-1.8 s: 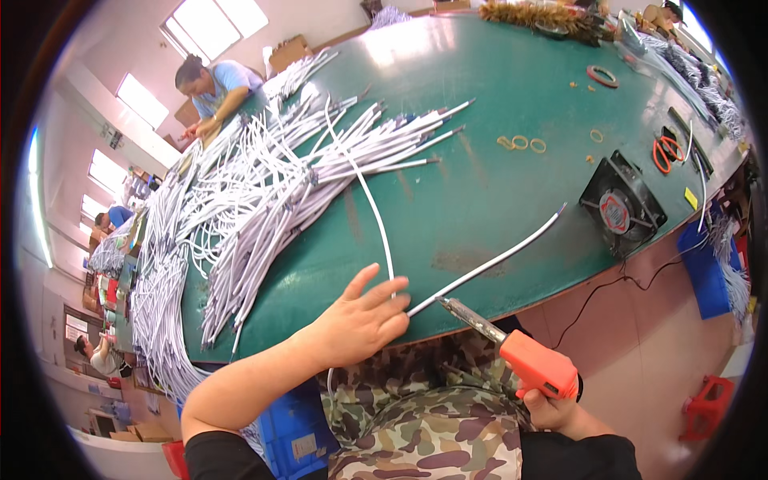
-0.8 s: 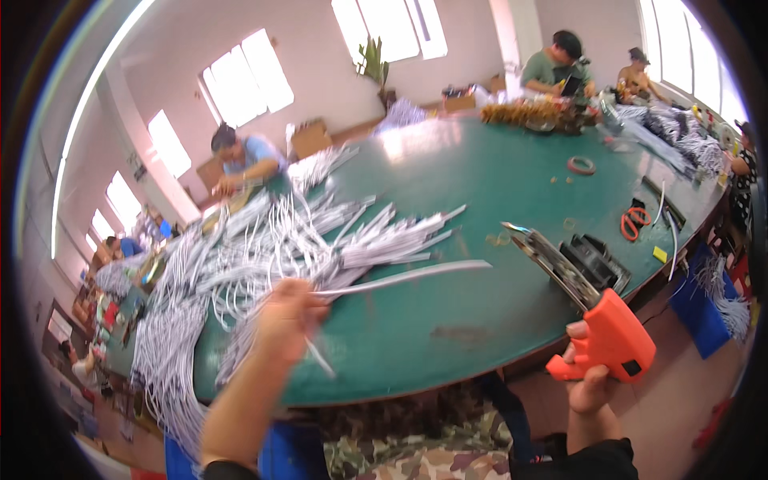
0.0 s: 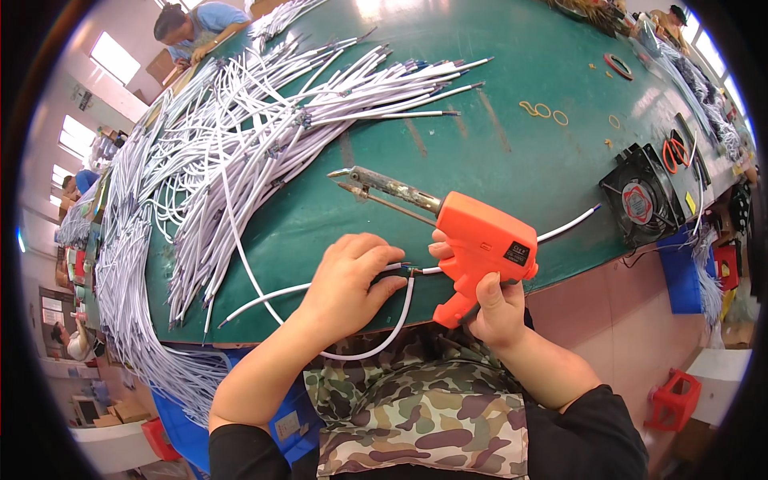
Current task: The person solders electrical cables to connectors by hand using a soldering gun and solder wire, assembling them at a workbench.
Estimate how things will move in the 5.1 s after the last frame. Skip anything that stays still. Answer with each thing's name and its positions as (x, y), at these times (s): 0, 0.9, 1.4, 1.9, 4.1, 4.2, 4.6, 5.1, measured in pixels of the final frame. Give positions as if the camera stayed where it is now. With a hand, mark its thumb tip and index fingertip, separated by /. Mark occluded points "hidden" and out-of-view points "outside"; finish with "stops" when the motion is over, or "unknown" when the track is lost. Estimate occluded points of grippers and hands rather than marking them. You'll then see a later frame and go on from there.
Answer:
orange soldering gun: (466, 224) (509, 253) (538, 309) (544, 338) (516, 359) (528, 363) (526, 361) (513, 357)
white three-branch cable: (409, 269) (423, 286) (428, 289) (430, 291) hidden hidden (431, 291) (431, 292)
left hand: (396, 271)/(395, 251) (410, 290)/(412, 282) (419, 300)/(416, 288) (412, 297)/(420, 290) unknown
right hand: (494, 280)/(458, 231) (525, 313)/(504, 261) (548, 363)/(531, 311) (548, 392)/(537, 336) (505, 411)/(528, 359) (513, 414)/(531, 363) (513, 412)/(525, 369) (504, 406)/(524, 358)

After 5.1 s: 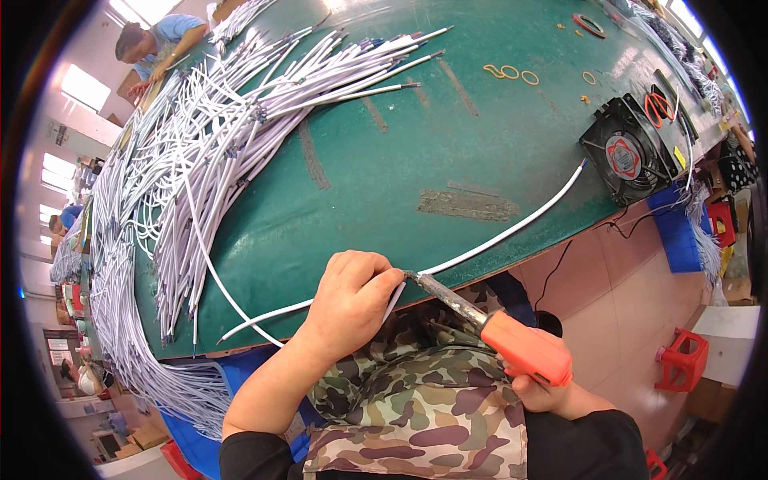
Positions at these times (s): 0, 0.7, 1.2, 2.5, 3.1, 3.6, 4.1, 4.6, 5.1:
orange soldering gun: (506, 336) (528, 335) (552, 331) (634, 248) (558, 229) (584, 237) (600, 260) (431, 219) (435, 213)
white three-branch cable: hidden hidden hidden hidden hidden (162, 54) (390, 255) (382, 264) (386, 273)
right hand: (502, 390)/(518, 336) (520, 391)/(525, 343) (544, 388)/(534, 343) (632, 319)/(612, 253) (566, 304)/(558, 230) (596, 302)/(584, 243) (619, 330)/(574, 261) (457, 279)/(428, 233) (459, 274)/(433, 227)

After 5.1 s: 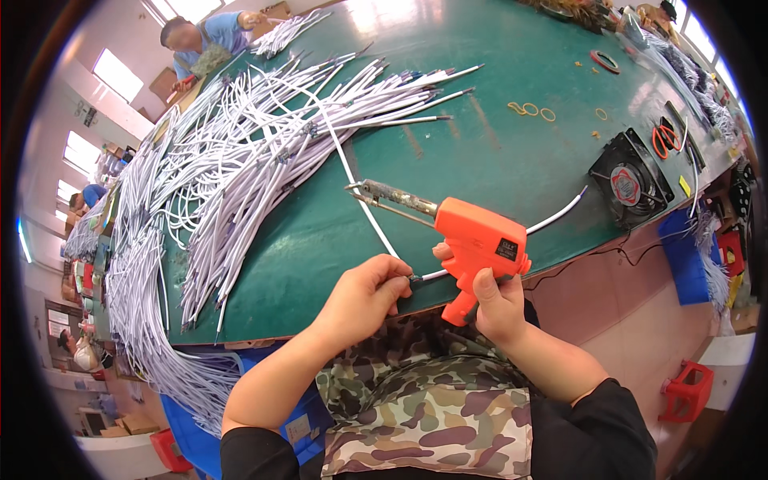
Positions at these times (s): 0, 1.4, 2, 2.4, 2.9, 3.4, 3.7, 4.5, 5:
orange soldering gun: (462, 226) (510, 337) (504, 340) (499, 343) (498, 343) (525, 339) (528, 334) (692, 299) (511, 231)
white three-branch cable: (414, 278) (417, 281) (419, 282) (418, 281) (419, 281) (417, 282) (418, 278) (86, 130) (437, 254)
left hand: (404, 280)/(409, 278) (396, 301)/(409, 285) (397, 303)/(410, 285) (397, 305)/(411, 285) (397, 304)/(411, 285) (395, 305)/(409, 287) (399, 296)/(413, 280) (106, 110)/(110, 95) (426, 255)/(423, 235)
right hand: (479, 276)/(459, 238) (511, 382)/(512, 335) (499, 388)/(514, 339) (495, 389)/(517, 338) (494, 384)/(520, 334) (525, 386)/(536, 338) (523, 385)/(541, 330) (679, 353)/(664, 289) (528, 286)/(496, 239)

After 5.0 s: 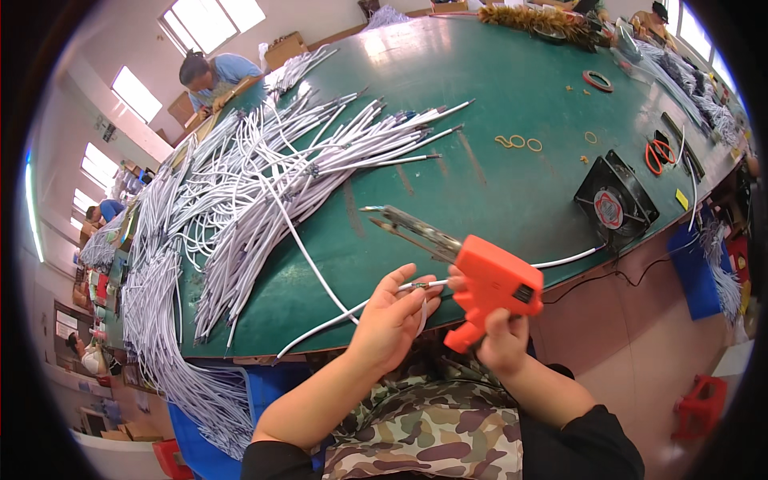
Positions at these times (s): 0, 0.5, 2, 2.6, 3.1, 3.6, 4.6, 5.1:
orange soldering gun: (482, 264) (453, 260) (487, 347) (481, 356) (478, 357) (489, 358) (480, 355) (478, 356)
white three-branch cable: (421, 286) (411, 299) stops
left hand: (409, 286)/(409, 269) (401, 304)/(399, 288) (396, 306)/(401, 297) stops
right hand: (495, 314)/(472, 271) (471, 308)/(446, 269) (494, 393)/(485, 360) (476, 403)/(494, 355) stops

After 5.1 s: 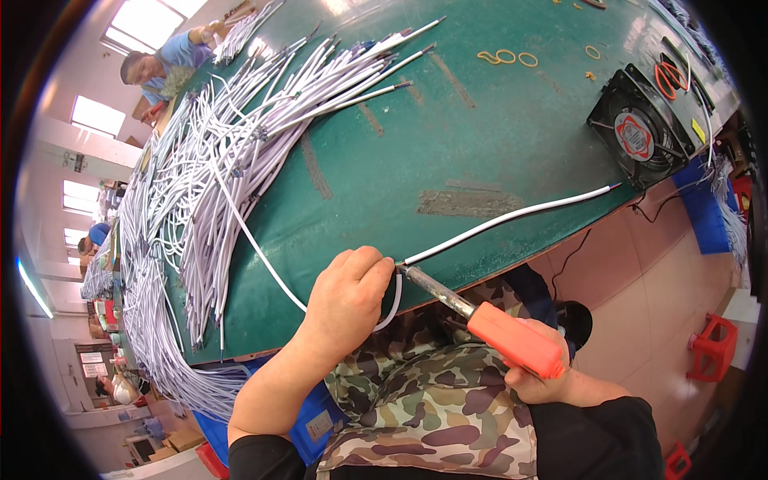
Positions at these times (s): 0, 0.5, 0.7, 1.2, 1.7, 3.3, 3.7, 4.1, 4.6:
orange soldering gun: (492, 326) (499, 323) (496, 322) (493, 323) (510, 325) (682, 269) (586, 217) (564, 226) (579, 230)
white three-branch cable: (400, 264) (400, 263) (400, 265) (400, 264) (400, 264) hidden (94, 320) hidden hidden
right hand: (494, 385)/(513, 326) (498, 383)/(514, 323) (496, 380)/(509, 323) (495, 381)/(509, 323) (508, 386)/(524, 325) (675, 343)/(662, 254) (590, 309)/(576, 218) (563, 312)/(554, 232) (590, 308)/(573, 238)

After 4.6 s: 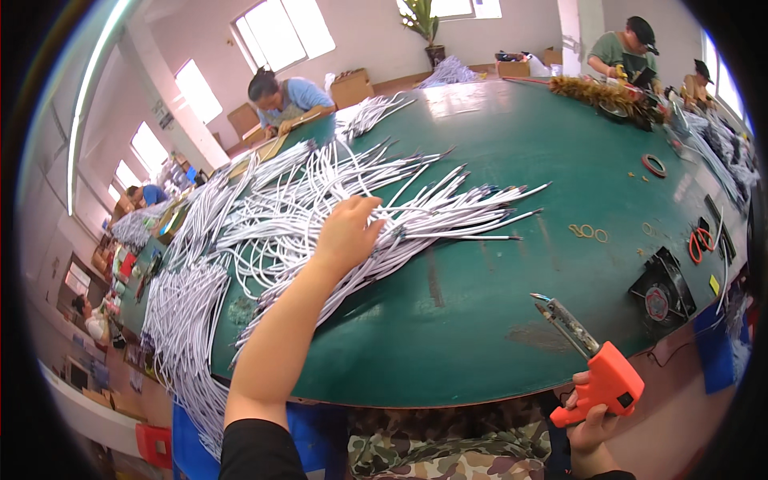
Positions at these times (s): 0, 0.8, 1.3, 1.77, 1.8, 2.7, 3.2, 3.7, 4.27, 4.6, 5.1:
orange soldering gun: (606, 365) (644, 376) (648, 394) (691, 400) (693, 403) (548, 347) (492, 350) (504, 344) (417, 314) (440, 294) (544, 375)
white three-branch cable: (379, 218) (453, 277) (471, 318) (417, 258) (437, 286) (447, 351) (452, 393) (449, 379) (445, 396) (449, 386) (461, 387)
left hand: (381, 224)/(378, 205) (442, 282)/(454, 277) (469, 312)/(472, 314) (413, 257)/(421, 252) (431, 285)/(440, 283) (437, 365)/(435, 351) (442, 400)/(439, 391) (439, 387)/(444, 381) (448, 398)/(445, 390) (443, 387)/(438, 388) (442, 396)/(451, 388)
right hand: (603, 410)/(600, 370) (638, 422)/(631, 383) (636, 439)/(641, 397) (669, 452)/(671, 398) (669, 455)/(672, 400) (563, 387)/(545, 353) (506, 386)/(488, 355) (525, 391)/(492, 352) (454, 326)/(419, 309) (476, 309)/(444, 291) (569, 403)/(538, 373)

